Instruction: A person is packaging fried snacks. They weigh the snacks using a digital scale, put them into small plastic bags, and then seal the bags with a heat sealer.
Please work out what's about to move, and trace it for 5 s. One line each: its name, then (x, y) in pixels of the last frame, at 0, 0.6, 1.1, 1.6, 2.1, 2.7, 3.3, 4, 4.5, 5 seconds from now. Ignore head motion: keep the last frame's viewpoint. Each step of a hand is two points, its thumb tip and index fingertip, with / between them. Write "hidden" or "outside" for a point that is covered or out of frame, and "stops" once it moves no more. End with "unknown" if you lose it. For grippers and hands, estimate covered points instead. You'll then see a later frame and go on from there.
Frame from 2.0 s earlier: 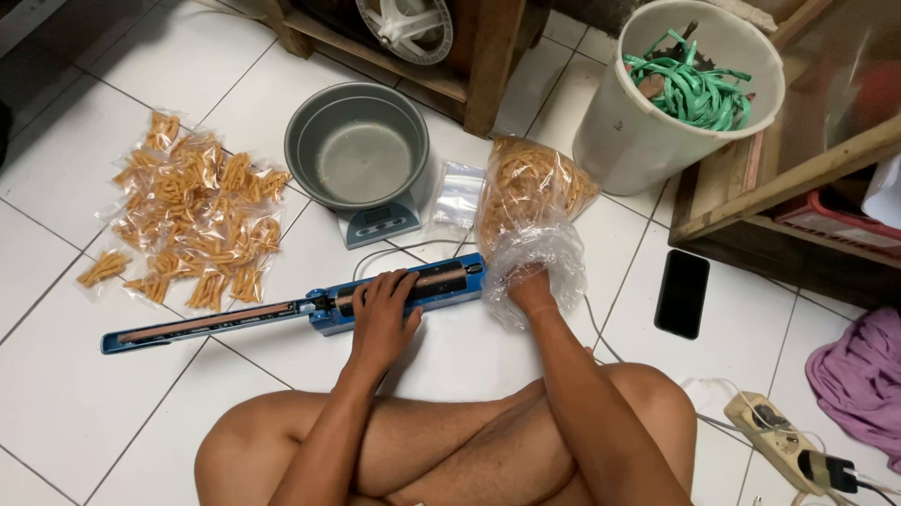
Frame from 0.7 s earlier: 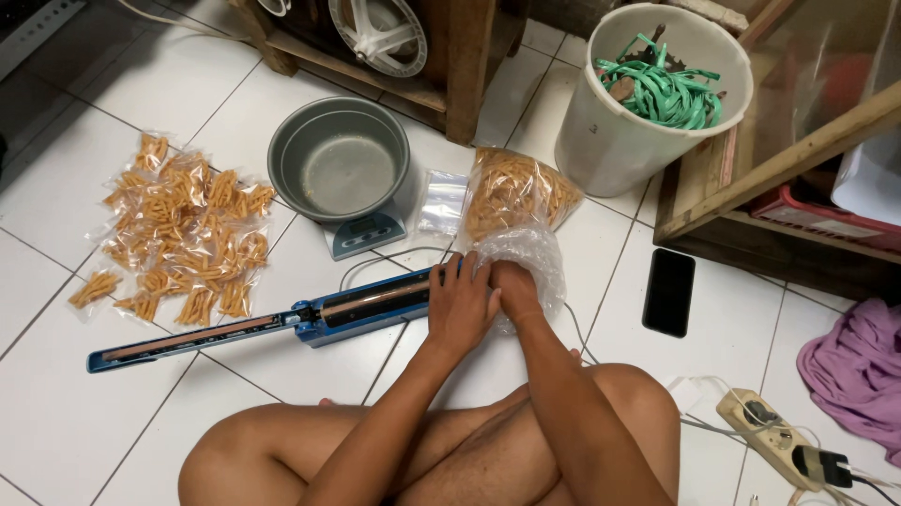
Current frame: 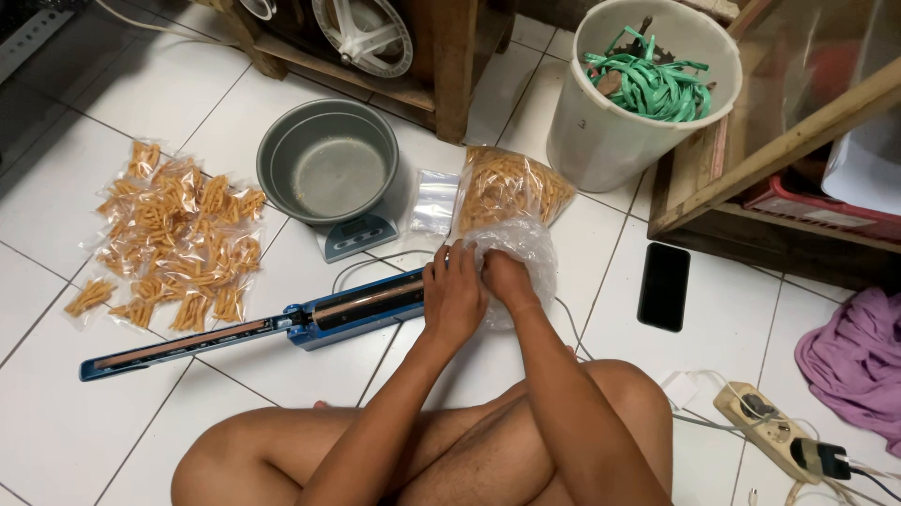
handful of fried snack sticks: hidden (491, 256) (494, 265) (387, 230) (331, 204) stops
left hand: (476, 286)/(473, 245) (473, 275)/(467, 231) (467, 286)/(468, 253) (338, 271)/(339, 255) (315, 239)/(298, 210) (309, 240)/(297, 217) (310, 237)/(316, 225) (412, 297)/(421, 288) (395, 282)/(401, 273) (385, 266)/(391, 257)
right hand: (486, 268)/(485, 266) (480, 256)/(480, 254) (482, 237)/(483, 246) (364, 189)/(366, 205) (302, 197)/(305, 198) (331, 198)/(315, 186) (318, 180)/(320, 178) (480, 272)/(487, 281) (430, 258)/(426, 256) (427, 243)/(416, 217)

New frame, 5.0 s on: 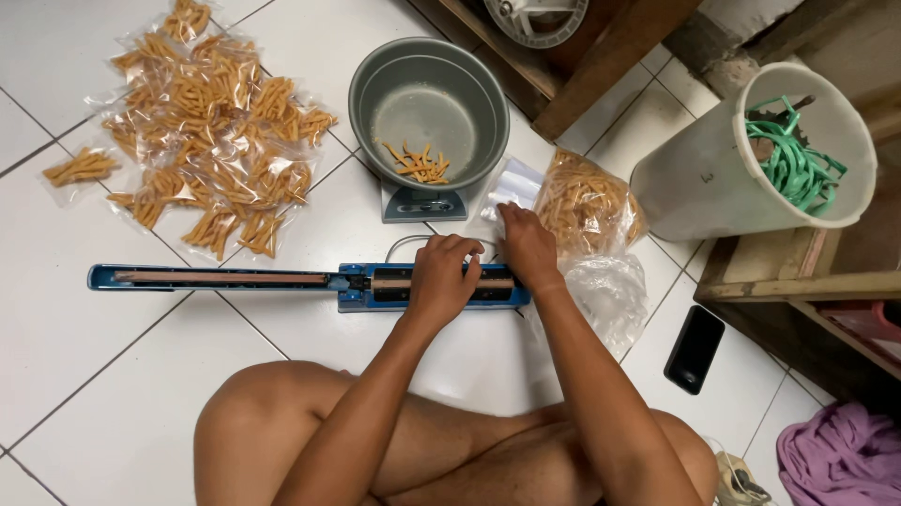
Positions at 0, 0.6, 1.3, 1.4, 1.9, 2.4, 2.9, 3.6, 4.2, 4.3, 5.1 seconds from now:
small clear plastic bag: hidden hidden hidden hidden (507, 213) (473, 285) (488, 293) (491, 295) (483, 314) (472, 310) (419, 230)
left hand: (474, 260)/(481, 252) (468, 267)/(472, 258) (459, 263)/(460, 255) (461, 263)/(460, 255) (467, 253)/(472, 250) (470, 261)/(486, 255) (484, 305)/(488, 300) (486, 296)/(489, 294) (467, 331)/(476, 307) (456, 286)/(457, 280) (456, 250)/(451, 236)
right hand: (502, 241)/(499, 210) (513, 231)/(503, 214) (504, 226)/(504, 224) (499, 229)/(509, 230) (499, 225)/(503, 225) (487, 306)/(495, 301) (494, 294)/(498, 287) (495, 297)/(491, 286) (510, 295)/(486, 299) (511, 295)/(487, 305) (419, 215)/(415, 215)

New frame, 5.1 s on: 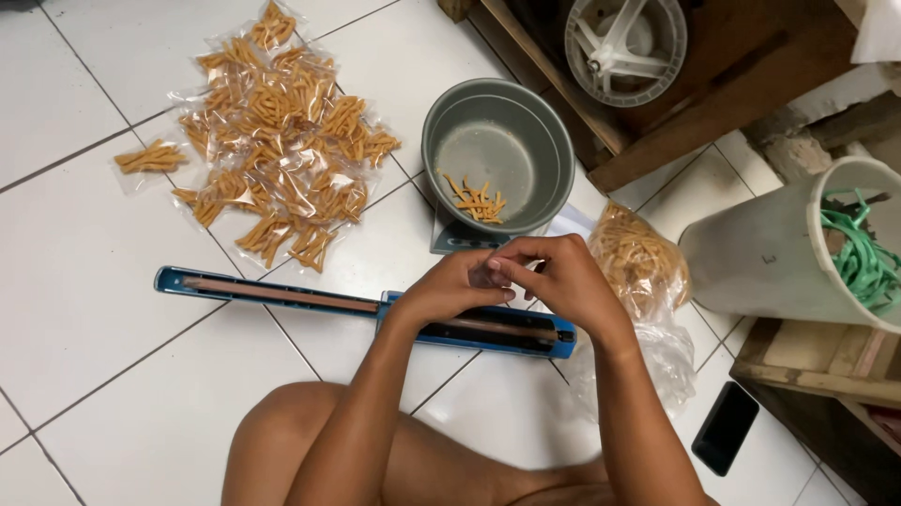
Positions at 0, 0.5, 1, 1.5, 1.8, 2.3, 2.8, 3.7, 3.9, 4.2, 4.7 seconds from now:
small clear plastic bag: (487, 274) (467, 226) (466, 228) (471, 232) (472, 233) (473, 233) (476, 234) (460, 215) stops
left hand: (520, 299)/(515, 283) (484, 247)/(476, 243) (487, 248)/(478, 243) (494, 253)/(484, 244) (490, 252)/(482, 244) (496, 252)/(488, 239) (506, 253)/(496, 237) (426, 208)/(444, 210) stops
right hand: (494, 262)/(488, 261) (470, 203)/(470, 173) (501, 168)/(503, 151) (500, 197)/(494, 187) (509, 198)/(499, 187) (489, 215)/(482, 204) (496, 230)/(492, 215) (471, 213)/(482, 187) (478, 212)/(476, 191) (490, 194)/(489, 174) (524, 166)/(521, 153)

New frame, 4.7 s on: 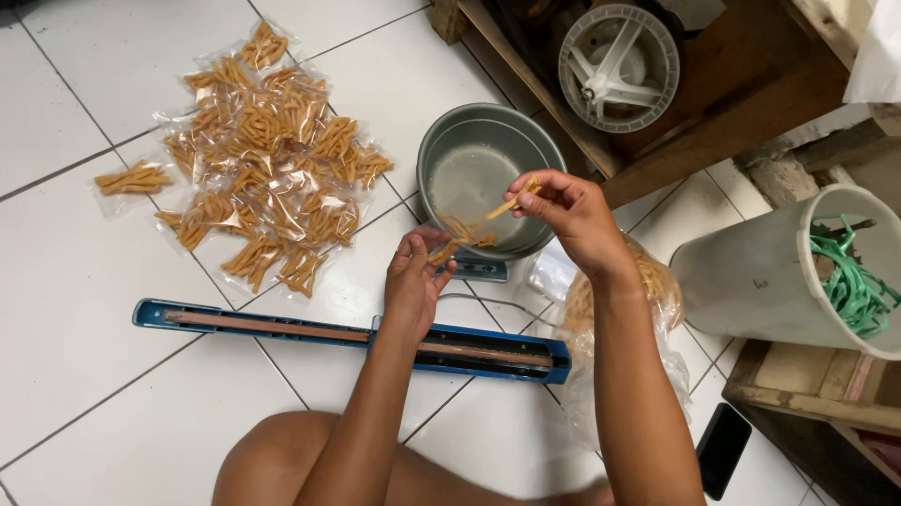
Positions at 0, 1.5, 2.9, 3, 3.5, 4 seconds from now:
handful of fried snack sticks: (469, 233) (450, 241) (434, 246) (433, 247) (436, 245) (441, 240)
right hand: (516, 196)/(513, 182) (483, 207)/(473, 199) (505, 193)/(503, 178) (509, 187)/(507, 173) (456, 201)/(454, 194) (457, 235)/(455, 218)

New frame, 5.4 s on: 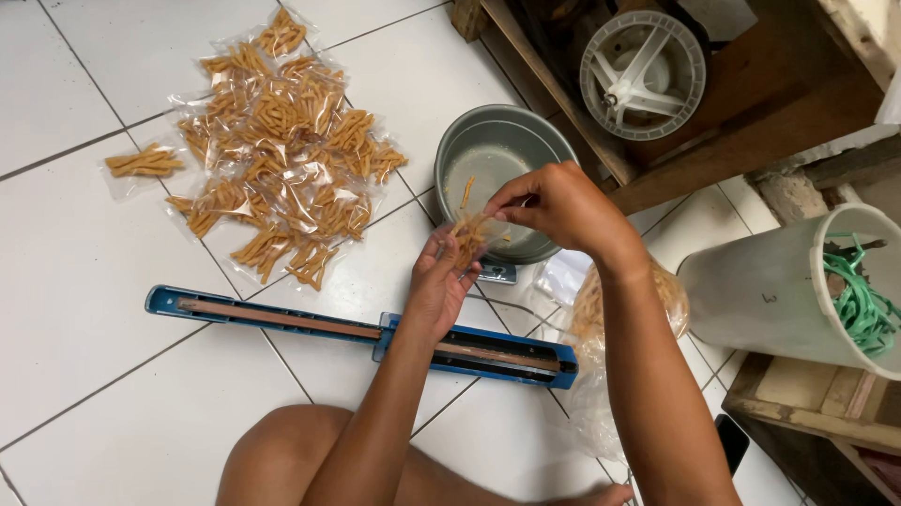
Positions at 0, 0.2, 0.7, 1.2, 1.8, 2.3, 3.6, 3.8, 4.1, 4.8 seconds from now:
right hand: (495, 216)/(487, 208) (507, 171)/(504, 163) (485, 223)/(470, 174) (465, 231)/(459, 229) (493, 214)/(480, 209) (507, 195)/(501, 193) (474, 255)/(471, 235) (476, 251)/(474, 233) (518, 206)/(518, 181) (506, 213)/(495, 206)

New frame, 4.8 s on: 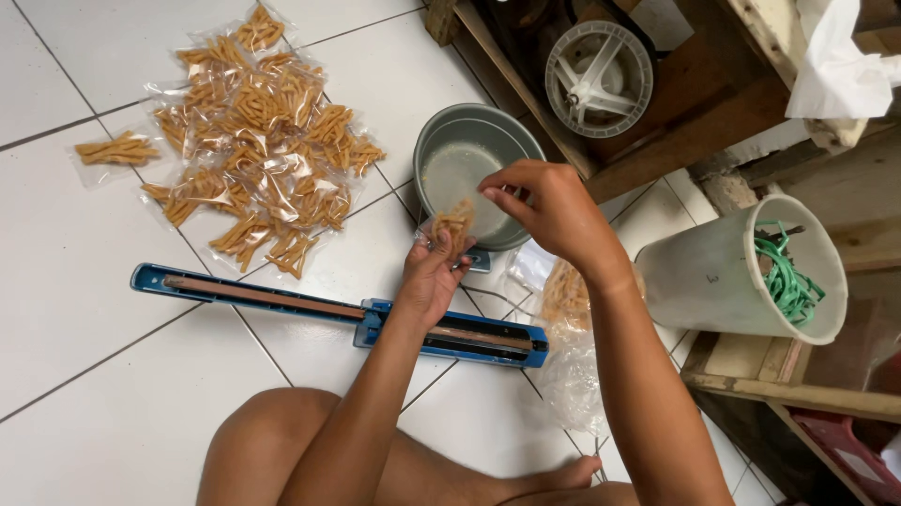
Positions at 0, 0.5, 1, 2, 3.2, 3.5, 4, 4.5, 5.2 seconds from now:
handful of fried snack sticks: (450, 229) (510, 301) (520, 367) (500, 340) (487, 321) (481, 316) (479, 315) (477, 321) (476, 313)
small clear plastic bag: (456, 225) (516, 288) (526, 358) (495, 348) (484, 333) (480, 325) stops
left hand: (449, 228)/(443, 222) (509, 285)/(504, 262) (513, 342)/(508, 322) (481, 346)/(477, 345) (474, 359)/(478, 338) (484, 394)/(485, 341) (498, 402)/(478, 350) (502, 406)/(488, 355) (494, 412)/(487, 355)
right hand: (487, 197)/(478, 191) (548, 281)/(547, 273) (555, 353)/(560, 340) (497, 361)/(500, 342) (490, 360)/(492, 338) (489, 358)/(495, 334) (486, 358)/(494, 333) (484, 338)/(490, 303) (476, 333)/(486, 296)

